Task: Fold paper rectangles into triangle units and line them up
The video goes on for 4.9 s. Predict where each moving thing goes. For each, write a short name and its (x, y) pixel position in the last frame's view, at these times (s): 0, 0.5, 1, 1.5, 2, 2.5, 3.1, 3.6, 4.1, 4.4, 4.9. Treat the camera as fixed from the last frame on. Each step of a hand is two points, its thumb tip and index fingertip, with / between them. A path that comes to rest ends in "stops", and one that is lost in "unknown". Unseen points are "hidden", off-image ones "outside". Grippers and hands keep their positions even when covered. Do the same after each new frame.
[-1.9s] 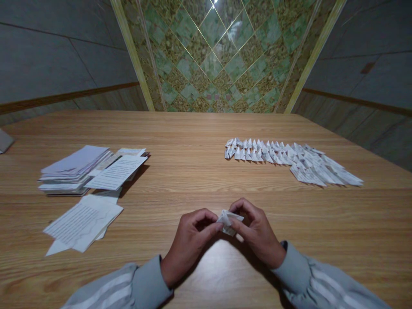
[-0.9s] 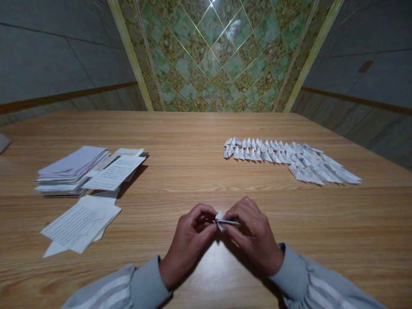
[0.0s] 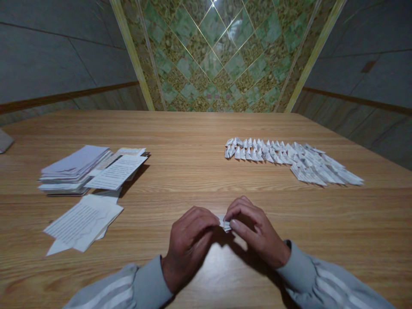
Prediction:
small folded printed paper: (224, 224) (226, 226) (224, 222) (226, 228) (227, 224) (219, 226) (222, 216) (220, 213) (221, 213) (221, 218) (224, 217)
left hand: (219, 230)/(223, 230) (218, 227)/(228, 229) (220, 220)/(221, 226) (224, 226)/(225, 232) (224, 220)/(224, 227) (217, 212)/(214, 220) (217, 210)/(216, 224) (221, 214)/(220, 211) (224, 222)/(220, 217) (220, 216)/(218, 218) (219, 218)/(222, 218)
right hand: (229, 222)/(227, 227) (229, 221)/(230, 226) (220, 228)/(224, 223) (226, 219)/(228, 226) (231, 212)/(236, 222) (227, 218)/(235, 233) (232, 211)/(238, 225) (236, 207)/(234, 223) (227, 217)/(233, 226) (226, 218)/(233, 229) (224, 224)/(225, 214)

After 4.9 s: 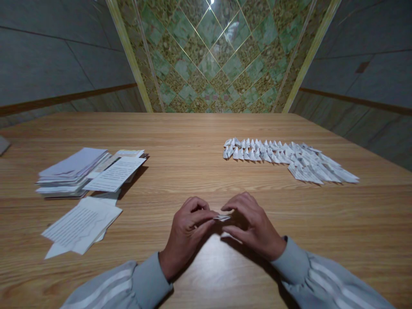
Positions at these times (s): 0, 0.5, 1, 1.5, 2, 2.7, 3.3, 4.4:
left hand: (217, 218)/(221, 217) (221, 227)/(216, 225) (217, 226)/(214, 226) (215, 221)/(214, 225) (212, 218)/(211, 221) (210, 218)/(209, 221) (215, 221)/(222, 216) (218, 218)/(230, 204)
right hand: (222, 223)/(224, 213) (228, 216)/(229, 221) (229, 225)/(226, 225) (230, 223)/(224, 218) (224, 214)/(227, 216) (225, 213)/(230, 214) (225, 212)/(230, 213) (223, 214)/(226, 216)

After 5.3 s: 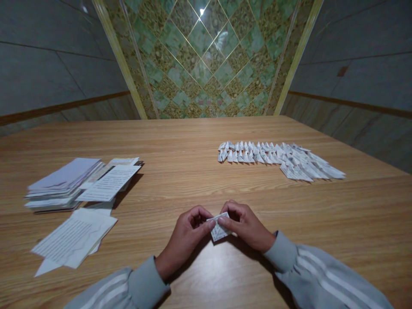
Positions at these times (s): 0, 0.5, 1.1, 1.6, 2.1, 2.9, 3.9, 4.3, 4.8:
small folded printed paper: (220, 227) (219, 215) (218, 220) (217, 218) (218, 218) (219, 217) (217, 219) (218, 222) (217, 227)
right hand: (217, 219)/(222, 224) (217, 220)/(223, 212) (220, 217)/(225, 221) (221, 224)/(224, 226) (223, 219)/(227, 220) (225, 218)/(226, 217) (218, 218)/(221, 221) (217, 223)/(223, 225) (219, 223)/(224, 230)

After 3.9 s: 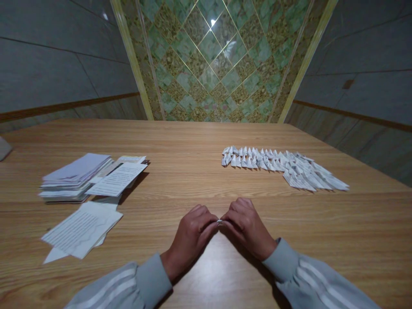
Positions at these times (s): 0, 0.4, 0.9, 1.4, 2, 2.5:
left hand: (221, 224)/(219, 228) (220, 226)/(219, 231) (218, 226)/(217, 232) (214, 214)/(213, 216) (218, 221)/(217, 222) (220, 225)/(219, 230)
right hand: (220, 220)/(223, 224) (219, 225)/(224, 228) (221, 226)/(226, 233) (226, 217)/(228, 226) (224, 218)/(224, 226) (226, 215)/(222, 223)

